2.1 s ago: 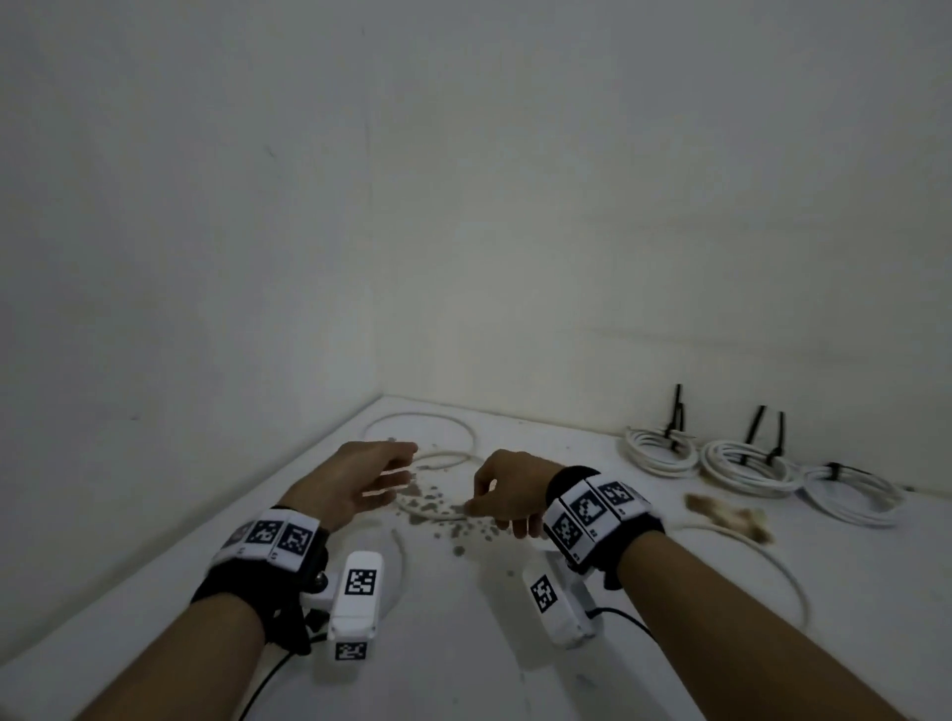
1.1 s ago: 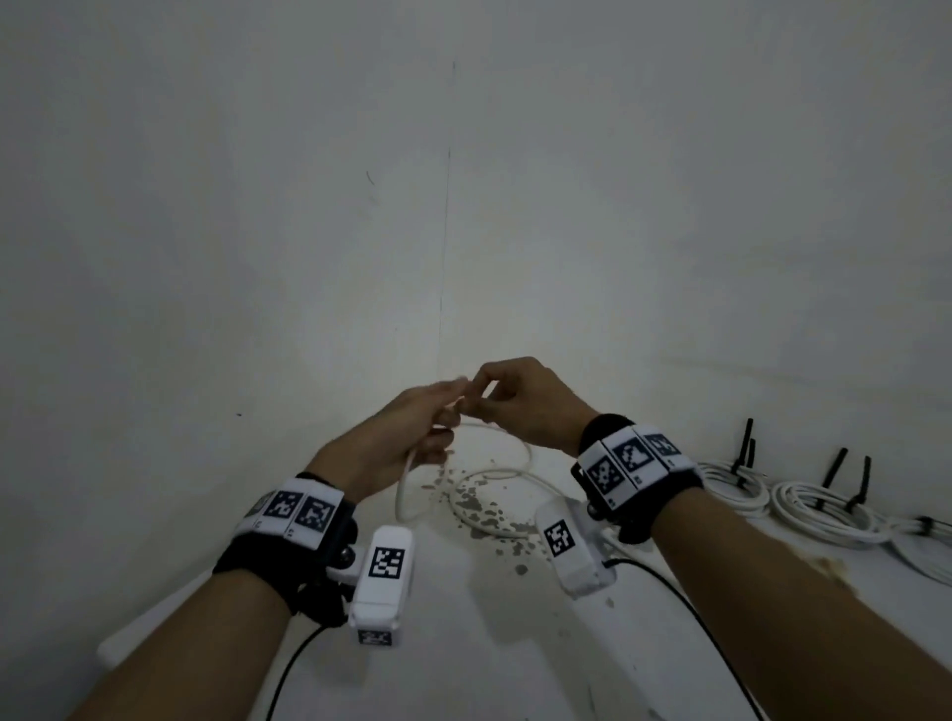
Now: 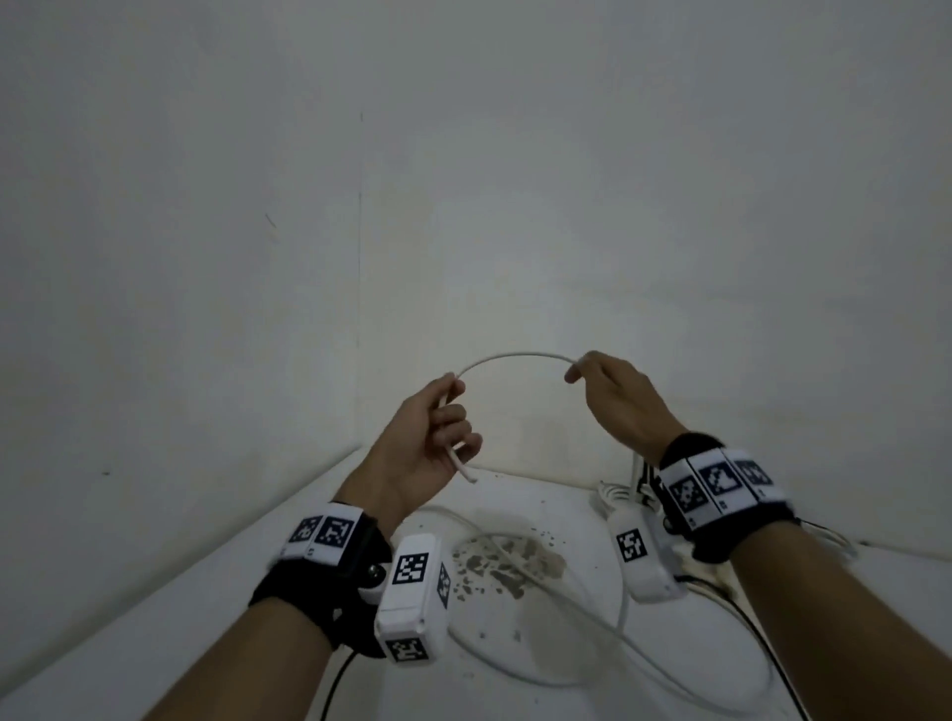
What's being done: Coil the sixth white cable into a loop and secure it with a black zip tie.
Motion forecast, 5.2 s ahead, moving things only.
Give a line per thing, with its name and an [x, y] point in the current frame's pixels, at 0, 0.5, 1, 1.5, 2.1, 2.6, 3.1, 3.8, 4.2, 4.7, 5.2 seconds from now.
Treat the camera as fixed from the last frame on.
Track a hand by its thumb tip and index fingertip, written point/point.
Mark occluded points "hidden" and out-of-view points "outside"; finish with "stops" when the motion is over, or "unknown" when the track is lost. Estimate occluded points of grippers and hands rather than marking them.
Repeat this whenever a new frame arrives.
white cable (sixth): [565, 446] [594, 473] [561, 489] [553, 466] [580, 456] [606, 540] [613, 534] [630, 547] [625, 507] [607, 525] [605, 507]
left hand: [454, 379]/[460, 393] [500, 405]/[517, 394] [533, 424]/[545, 419] [588, 454]/[593, 458] [600, 474]/[605, 471] [643, 471]/[639, 465] [607, 463]/[627, 485] [615, 446]/[648, 501] [604, 468]/[628, 481] [630, 506]/[625, 524] [588, 449]/[571, 477]
right hand: [582, 353]/[566, 380] [608, 509]/[620, 554] [579, 503]/[599, 552] [575, 491]/[586, 507] [597, 484]/[584, 491] [634, 513]/[635, 545] [624, 478]/[630, 472] [600, 486]/[598, 458] [645, 487]/[640, 479] [623, 490]/[610, 496] [648, 483]/[655, 498]

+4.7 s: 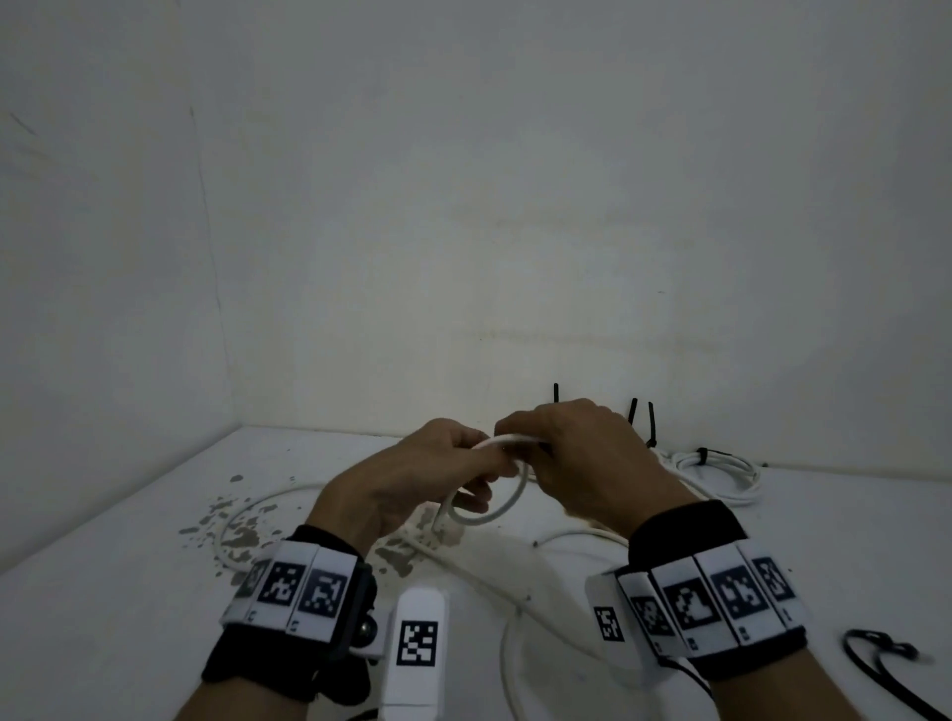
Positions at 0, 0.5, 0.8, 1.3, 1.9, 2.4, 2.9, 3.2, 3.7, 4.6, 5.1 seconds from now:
white cable (sixth): [489, 479] [486, 457] [461, 421] [486, 421] [519, 425] [472, 442] [411, 433] [398, 435] [350, 428] [439, 455] [494, 461]
left hand: [515, 453]/[510, 474] [467, 392]/[443, 426] [411, 360]/[429, 400] [443, 361]/[458, 410] [484, 369]/[467, 422] [435, 389]/[404, 426] [366, 383]/[337, 419] [359, 383]/[330, 422] [316, 393]/[298, 428] [450, 388]/[473, 430] [476, 379]/[475, 434]
right hand: [506, 435]/[493, 445] [533, 424]/[543, 440] [595, 429]/[583, 452] [479, 422]/[487, 401] [546, 417]/[561, 406] [569, 393]/[616, 418] [558, 375]/[577, 417] [565, 376]/[635, 428] [542, 342]/[555, 378] [439, 447]/[442, 473] [486, 398]/[524, 419]

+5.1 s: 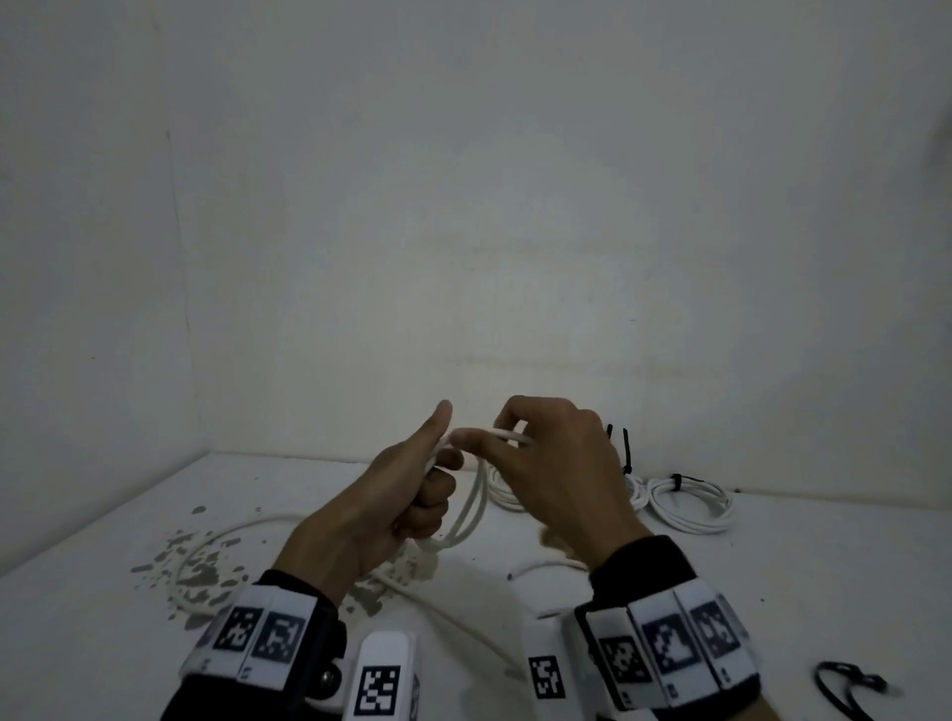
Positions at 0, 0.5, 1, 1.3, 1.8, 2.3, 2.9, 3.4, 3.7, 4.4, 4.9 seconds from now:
white cable (sixth): [464, 494] [427, 463] [475, 475] [451, 469] [360, 472] [370, 459] [411, 452] [436, 485] [449, 519] [445, 500] [459, 509]
left hand: [447, 408]/[446, 465] [372, 382]/[372, 446] [424, 398]/[430, 458] [403, 393]/[405, 449] [312, 427]/[302, 466] [305, 414]/[315, 445] [384, 393]/[421, 420] [416, 400]/[439, 443] [442, 412]/[459, 470] [442, 419]/[414, 470] [452, 414]/[424, 476]
right hand: [457, 429]/[495, 450] [580, 405]/[595, 454] [520, 416]/[483, 470] [475, 512]/[485, 496] [568, 440]/[541, 433] [477, 469]/[473, 488] [385, 487]/[424, 516] [418, 457]/[451, 463] [464, 444]/[453, 432] [472, 467]/[469, 479] [480, 443]/[459, 471]

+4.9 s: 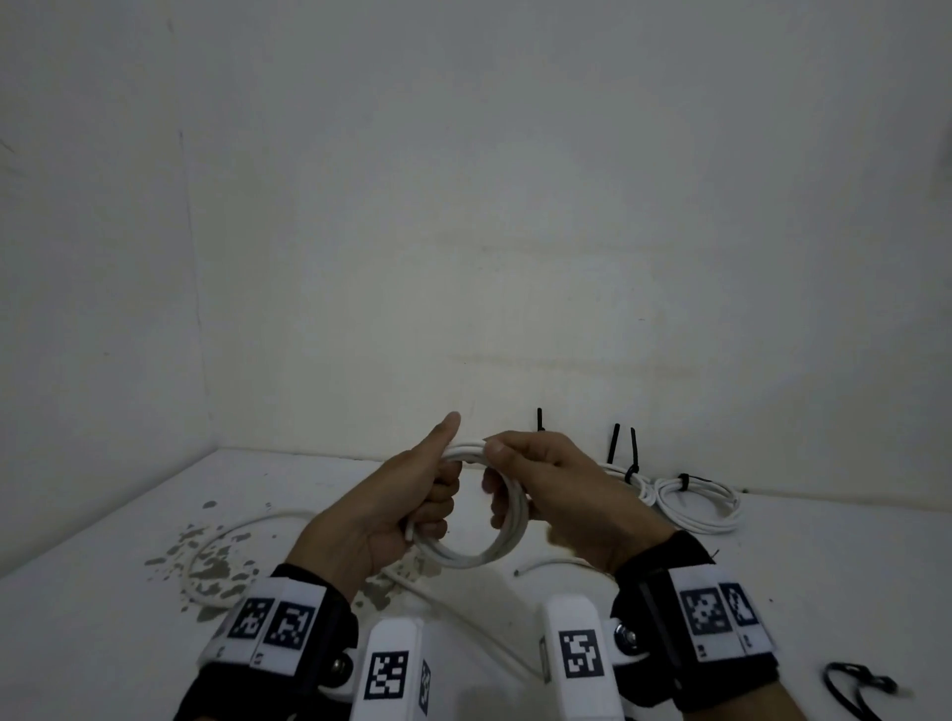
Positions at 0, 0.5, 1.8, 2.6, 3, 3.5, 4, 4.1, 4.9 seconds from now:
white cable (sixth): [469, 505] [470, 520] [754, 616] [769, 623] [674, 604] [616, 581] [558, 551] [551, 551] [506, 544]
black zip tie: [854, 684] [854, 684] outside outside [758, 551] [694, 533] [635, 474] [625, 471] [560, 493]
left hand: [462, 412]/[433, 473] [471, 430]/[453, 484] [735, 519]/[739, 568] [749, 528]/[742, 567] [651, 487]/[644, 550] [608, 494]/[603, 519] [560, 473]/[554, 501] [558, 472]/[559, 500] [533, 481]/[541, 488]
right hand: [489, 441]/[469, 468] [490, 457]/[466, 480] outside [836, 551]/[859, 561] [673, 538]/[680, 543] [637, 539]/[636, 530] [585, 454]/[597, 476] [587, 449]/[595, 466] [561, 474]/[543, 454]

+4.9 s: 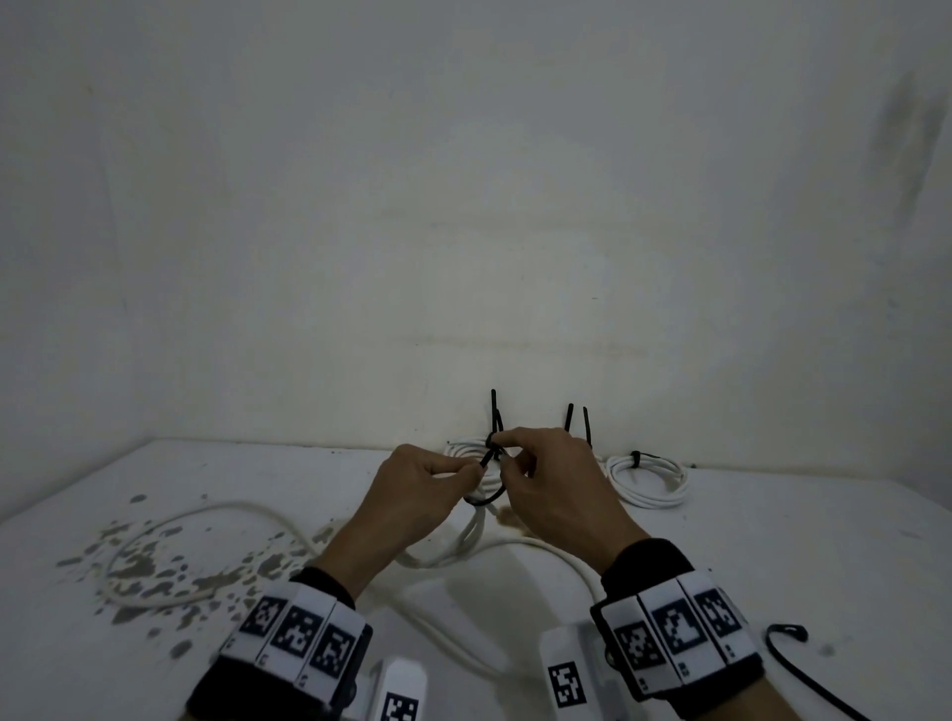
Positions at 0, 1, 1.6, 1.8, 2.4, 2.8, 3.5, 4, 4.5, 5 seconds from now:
white cable (sixth): [449, 528] [437, 532] [433, 525] [444, 524] [468, 521] [442, 528] [465, 521] [458, 519] [459, 508] [480, 469]
black zip tie: [488, 473] [484, 481] [475, 485] [485, 480] [512, 443] [450, 487] [494, 452] [469, 446] [466, 439] [508, 409]
left hand: [478, 462]/[486, 469] [473, 469]/[486, 479] [475, 464]/[490, 479] [486, 454]/[495, 472] [482, 434]/[495, 454] [444, 418]/[460, 456] [464, 433]/[438, 500] [447, 432]/[434, 495] [431, 413]/[466, 464] [434, 416]/[481, 457]
right hand: [505, 454]/[488, 435] [503, 468]/[482, 448] [483, 472]/[475, 462] [496, 458]/[489, 466] [556, 399]/[544, 423] [468, 464]/[458, 505] [518, 391]/[514, 439] [490, 375]/[478, 421] [489, 495]/[472, 467] [514, 467]/[505, 439]

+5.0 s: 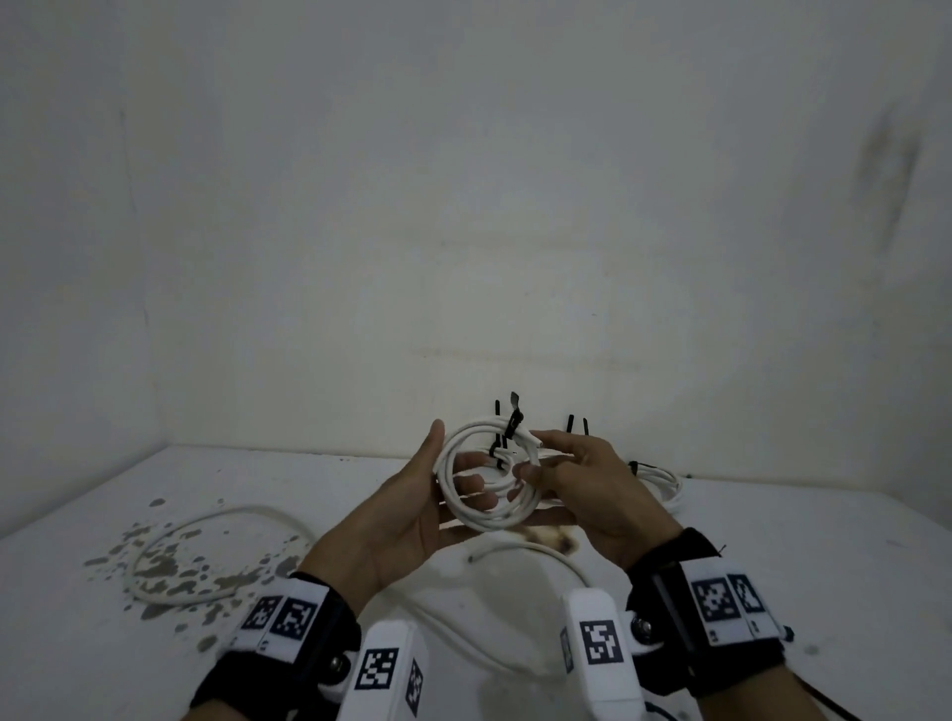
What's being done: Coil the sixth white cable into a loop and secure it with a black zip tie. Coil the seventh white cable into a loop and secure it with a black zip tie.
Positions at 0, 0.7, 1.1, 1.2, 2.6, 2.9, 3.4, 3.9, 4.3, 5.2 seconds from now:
white cable (sixth): [488, 476] [577, 538] [650, 503] [650, 501] [654, 489] [655, 481] stops
black zip tie: [515, 419] [584, 478] [655, 457] [654, 457] [652, 452] stops
white cable (seventh): [431, 621] [431, 621] [431, 621] [431, 621] [431, 621] [431, 621] [431, 621] [114, 534] [147, 431] [447, 353]
left hand: [446, 425]/[489, 464] [540, 509]/[561, 532] [616, 484]/[613, 500] [618, 483]/[611, 498] [622, 479]/[618, 489] [591, 454]/[596, 454] [322, 494]/[322, 493] [152, 586]/[125, 571] [177, 530]/[174, 534] [363, 360]/[378, 349]
right hand: [520, 473]/[511, 447] [615, 539]/[615, 524] [690, 520]/[685, 515] [687, 515]/[683, 514] [684, 487]/[685, 486] [674, 457]/[669, 461] [376, 516]/[391, 525] [316, 553]/[322, 538] [319, 459]/[319, 453] [546, 432]/[542, 440]

